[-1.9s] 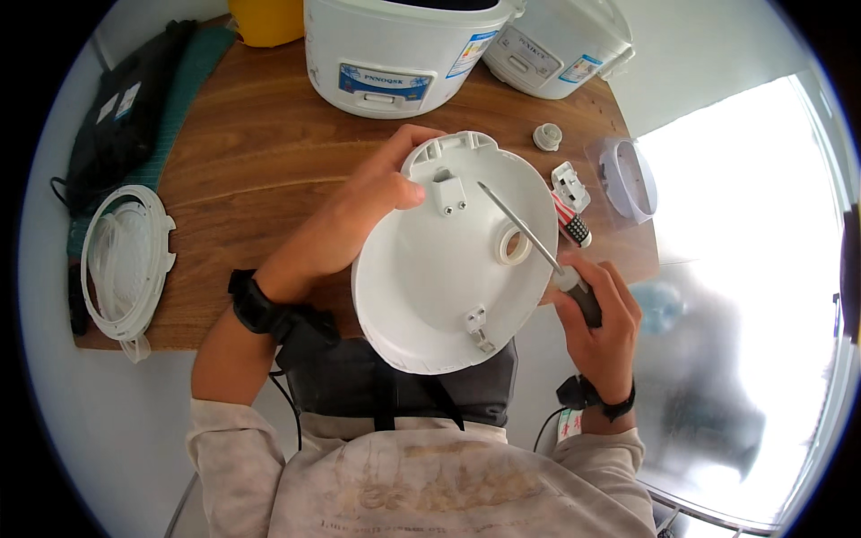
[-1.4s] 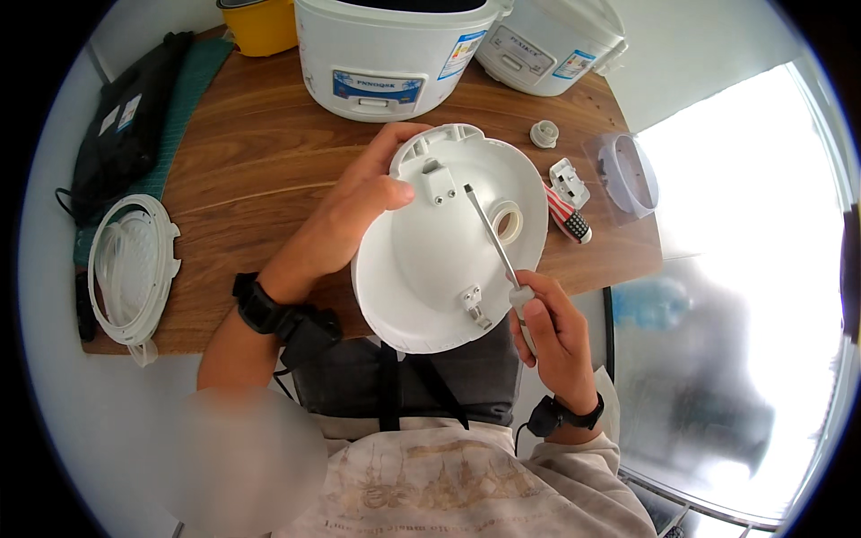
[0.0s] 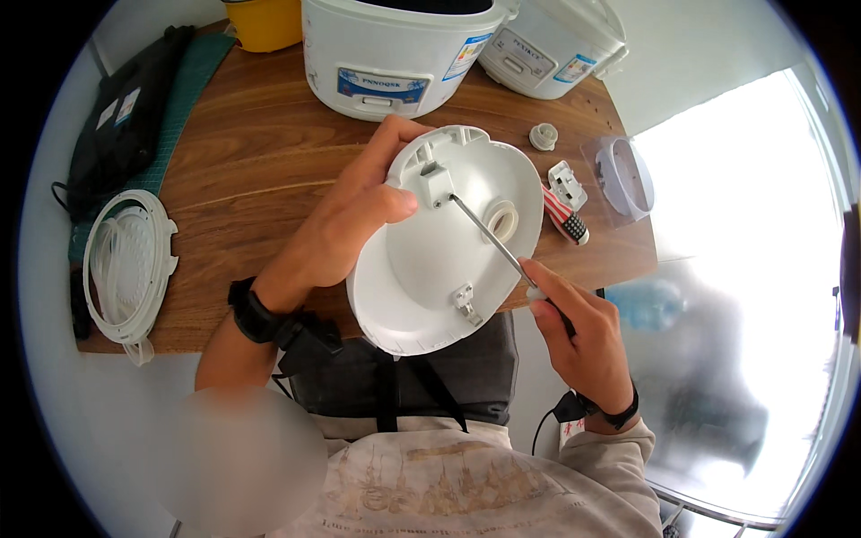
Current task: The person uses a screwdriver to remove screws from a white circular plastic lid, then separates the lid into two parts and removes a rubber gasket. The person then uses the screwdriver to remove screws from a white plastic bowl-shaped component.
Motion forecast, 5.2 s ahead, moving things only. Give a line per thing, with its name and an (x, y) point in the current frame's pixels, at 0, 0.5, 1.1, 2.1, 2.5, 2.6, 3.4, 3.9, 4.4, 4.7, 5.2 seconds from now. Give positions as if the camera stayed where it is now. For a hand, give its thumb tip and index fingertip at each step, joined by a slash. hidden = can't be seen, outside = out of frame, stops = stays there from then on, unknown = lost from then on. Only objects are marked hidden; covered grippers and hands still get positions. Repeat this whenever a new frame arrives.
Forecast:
white round plastic lid: (445, 243) (443, 275) (439, 291) (499, 232) (510, 294) (500, 297) (461, 255) (454, 228) (457, 229) (461, 232) (456, 246)
gray-handled screwdriver: (526, 278) (548, 262) (551, 273) (605, 271) (600, 218) (573, 201) (550, 241) (505, 277) (503, 277) (514, 285) (513, 286)
left hand: (412, 197)/(443, 144) (422, 220)/(461, 180) (429, 235)/(464, 198) (415, 224)/(421, 136) (451, 219)/(464, 228) (457, 230)/(469, 224) (410, 215)/(439, 166) (395, 191)/(423, 140) (400, 196)/(431, 143) (384, 154)/(431, 140) (417, 192)/(440, 145)
right hand: (536, 304)/(528, 261) (582, 291)/(559, 253) (590, 300)/(560, 266) (569, 288)/(589, 269) (579, 256)/(587, 229) (564, 249)/(569, 219) (551, 274)/(538, 245) (519, 303)/(504, 275) (519, 301)/(498, 270) (533, 306)/(509, 271) (527, 310)/(510, 270)

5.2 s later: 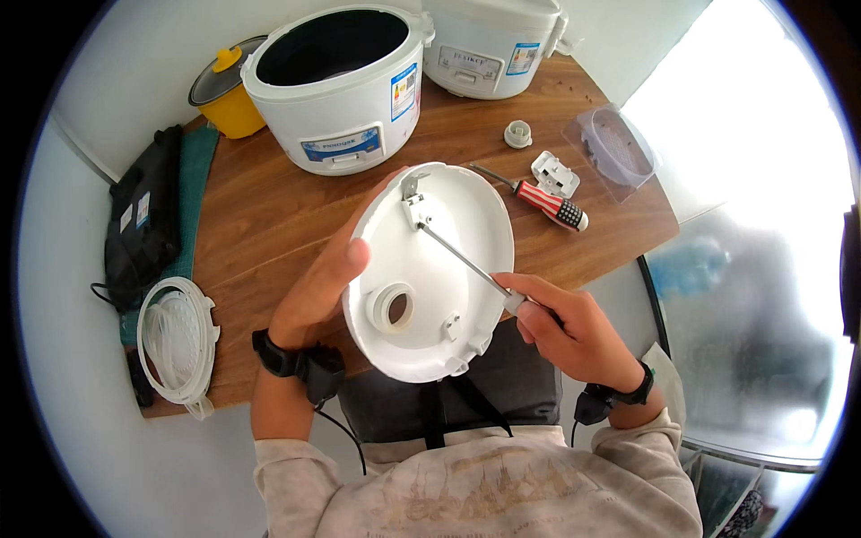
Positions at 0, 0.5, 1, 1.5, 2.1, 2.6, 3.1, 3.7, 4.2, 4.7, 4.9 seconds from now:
white round plastic lid: (429, 272) (428, 268) (420, 277) (428, 301) (431, 315) (433, 311) (427, 258) (422, 239) (417, 229) (420, 227) (418, 220)
gray-handled screwdriver: (504, 292) (508, 282) (512, 264) (528, 270) (541, 268) (543, 258) (498, 284) (476, 285) (467, 283) (465, 286) (457, 293)
left hand: (360, 242)/(404, 183) (373, 262)/(402, 180) (370, 257)/(409, 189) (386, 274)/(437, 207) (395, 292)/(446, 223) (397, 286)/(442, 215) (351, 252)/(387, 168) (360, 256)/(370, 155) (353, 251)/(351, 145) (372, 249)/(347, 152) (377, 264)/(338, 161)
right hand: (523, 312)/(498, 278) (525, 303)/(501, 267) (545, 289)/(511, 256) (563, 290)/(528, 264) (593, 279)/(538, 260) (593, 261)/(535, 247) (521, 300)/(488, 281) (500, 298)/(467, 282) (488, 297)/(458, 277) (484, 300)/(456, 279) (472, 315)/(449, 284)

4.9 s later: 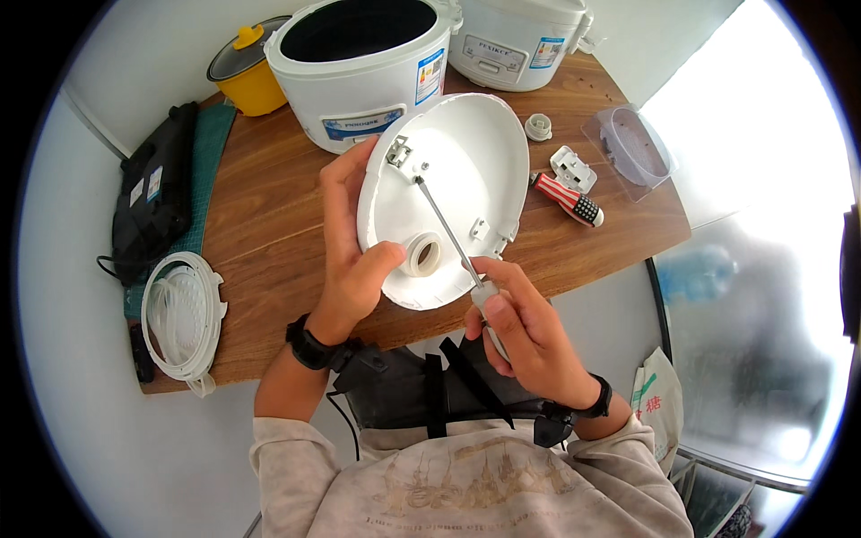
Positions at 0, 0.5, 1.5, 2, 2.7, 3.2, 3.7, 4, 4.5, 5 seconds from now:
white round plastic lid: (443, 200) (426, 195) (435, 199) (436, 195) (435, 193) (424, 192) (434, 200) stops
gray-handled screwdriver: (476, 277) (484, 252) (495, 259) (471, 276) (463, 287) (475, 264) (506, 237) (488, 285) (473, 287) (470, 288)
left hand: (399, 242)/(365, 137) (380, 251)/(356, 133) (383, 234)/(361, 129) (384, 240)/(356, 131) (396, 251)/(354, 139) (383, 249)/(347, 135) (379, 242)/(357, 137) (388, 246)/(359, 134) stops
right hand: (490, 299)/(468, 268) (495, 278)/(481, 235) (516, 276)/(485, 253) (493, 286)/(455, 271) (480, 302)/(444, 292) (478, 292)/(472, 259) (521, 265)/(510, 229) (512, 291)/(472, 287) (499, 289)/(457, 289) (497, 290)/(454, 292)

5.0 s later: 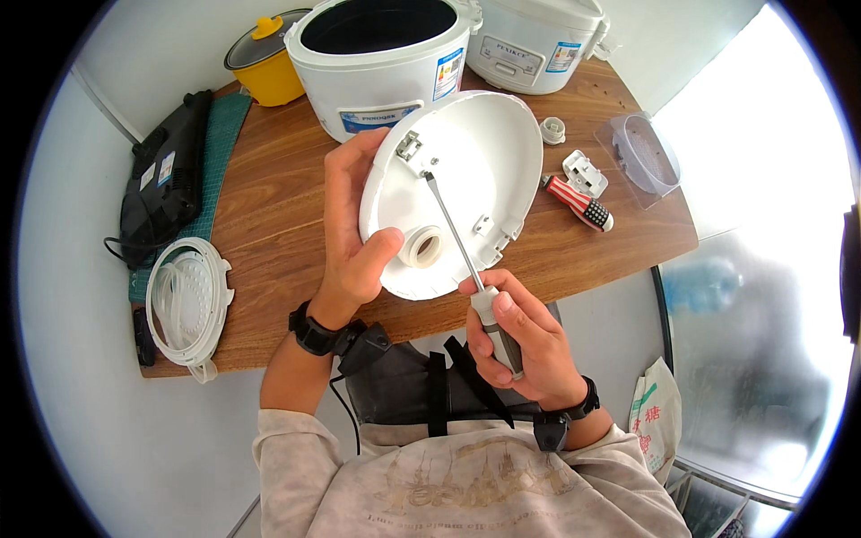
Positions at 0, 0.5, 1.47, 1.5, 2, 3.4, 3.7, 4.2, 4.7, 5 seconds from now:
gray-handled screwdriver: (479, 285) (483, 293) (522, 235) (521, 241) (479, 281) (504, 240) (521, 242) (502, 267) (495, 282) (491, 286)
left hand: (402, 238)/(374, 127) (405, 252)/(377, 133) (390, 232)/(378, 129) (391, 231)/(377, 129) (394, 230)/(367, 129) (380, 229)/(368, 131) (387, 226)/(377, 129) (391, 224)/(371, 128) (406, 237)/(367, 130) (411, 239)/(365, 133)
right hand: (505, 288)/(462, 288) (510, 296)/(467, 296) (545, 257)/(532, 224) (538, 263)/(526, 231) (497, 289)/(464, 285) (517, 266)/(511, 235) (530, 269)/(523, 233) (525, 280)/(495, 268) (527, 282)/(481, 287) (524, 284)/(477, 290)

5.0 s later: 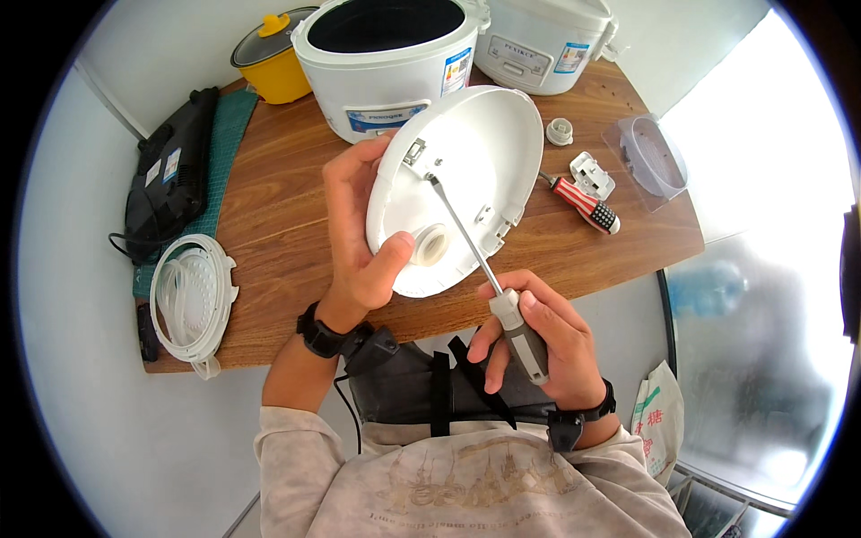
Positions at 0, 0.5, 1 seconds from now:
gray-handled screwdriver: (496, 288) (491, 299) (504, 308)
left hand: (416, 240)/(371, 132) (424, 258)/(384, 145) (431, 266)/(394, 162)
right hand: (529, 287)/(482, 291) (524, 302)/(486, 300) (541, 306)/(497, 311)

